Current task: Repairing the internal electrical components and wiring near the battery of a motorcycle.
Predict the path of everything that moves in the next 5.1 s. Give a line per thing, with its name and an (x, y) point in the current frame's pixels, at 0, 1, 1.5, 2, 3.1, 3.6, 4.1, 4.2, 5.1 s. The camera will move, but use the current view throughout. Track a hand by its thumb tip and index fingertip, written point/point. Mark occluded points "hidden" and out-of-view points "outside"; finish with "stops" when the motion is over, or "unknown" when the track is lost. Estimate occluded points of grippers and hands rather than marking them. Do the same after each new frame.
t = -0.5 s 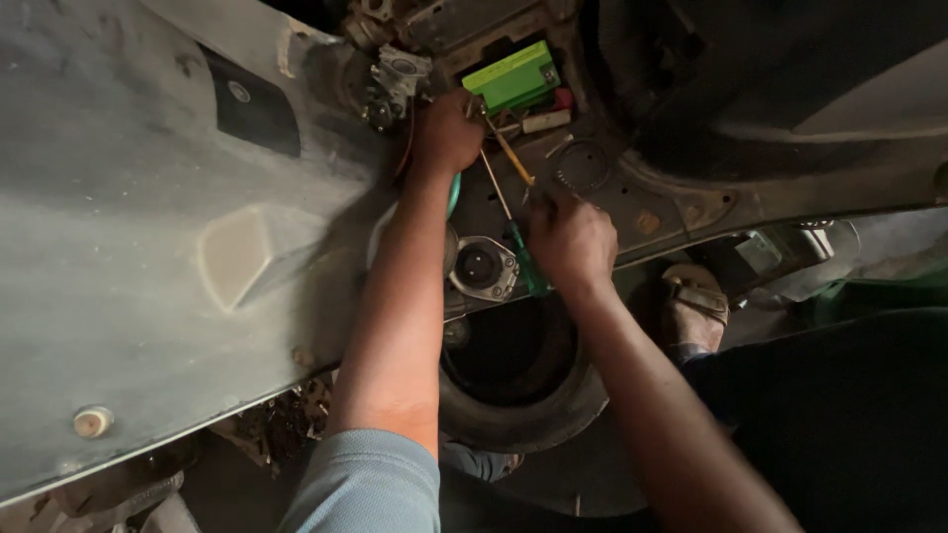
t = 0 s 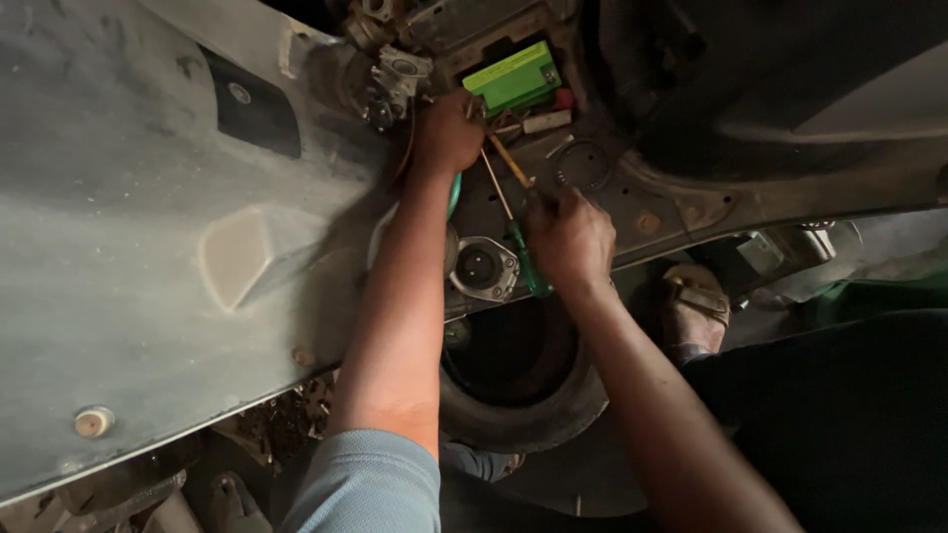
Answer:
yellow-shafted screwdriver: (523, 178) (524, 179) (524, 178) (523, 180) (519, 180) (515, 179) (567, 61) (566, 93) (543, 152)
teal-handled pliers: (455, 178) (452, 175) (453, 174) (453, 176) (454, 178) (407, 242) (332, 346) (339, 362) hidden
left hand: (480, 118)/(476, 103) (476, 113)/(474, 93) (478, 112)/(476, 94) (474, 118)/(475, 100) (475, 109)/(475, 96) (469, 110)/(463, 80) (346, 249)/(359, 237) (350, 277)/(360, 266) (413, 306)/(405, 296)
right hand: (536, 210)/(552, 196) (535, 207)/(556, 196) (534, 207)/(554, 198) (534, 210)/(552, 203) (526, 200)/(542, 190) (523, 189)/(528, 178) (568, 87)/(584, 57) (580, 125)/(585, 104) (550, 180)/(571, 156)

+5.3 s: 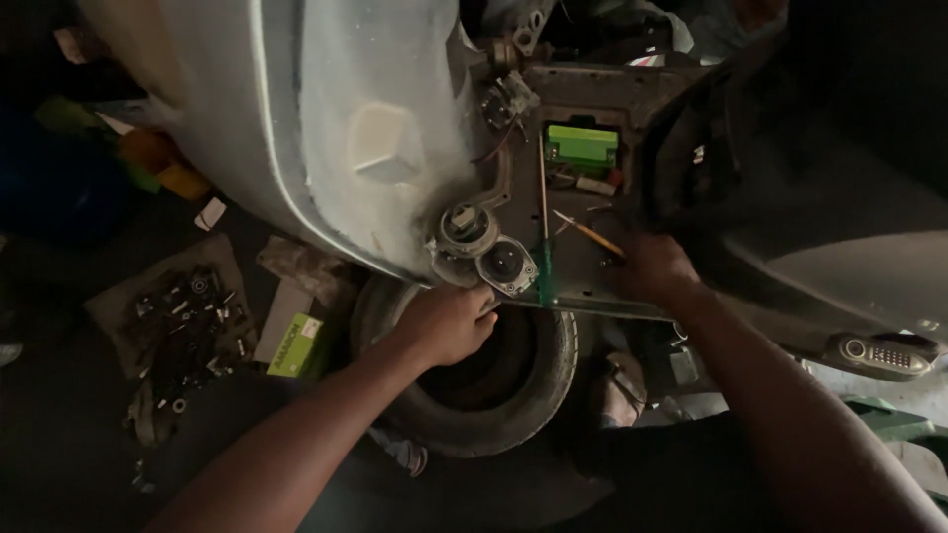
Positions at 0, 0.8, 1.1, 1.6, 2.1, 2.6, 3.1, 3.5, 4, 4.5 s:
yellow-shafted screwdriver: (615, 250) (618, 245) (583, 255) (559, 273) (561, 283) (553, 287) (542, 304) (570, 292) (616, 227) (674, 204)
teal-handled pliers: hidden (459, 346) (473, 348) (475, 337) (486, 346) (486, 345) (550, 249) (551, 256) (540, 260) (530, 264)
left hand: (494, 317)/(482, 309) (527, 313)/(522, 296) (531, 300)/(529, 285) (514, 278)/(514, 287) (531, 290)/(540, 295) (516, 274)/(514, 292) (609, 206)/(586, 208) (600, 217)/(572, 226) (571, 210)/(575, 207) (569, 206)/(551, 217)
right hand: (605, 276)/(617, 258) (599, 266)/(610, 261) (561, 285)/(559, 280) (531, 299)/(531, 293) (528, 318)/(538, 294) (536, 299)/(546, 281) (531, 322)/(534, 283) (555, 306)/(570, 273) (592, 239)/(609, 210) (637, 202)/(653, 200)

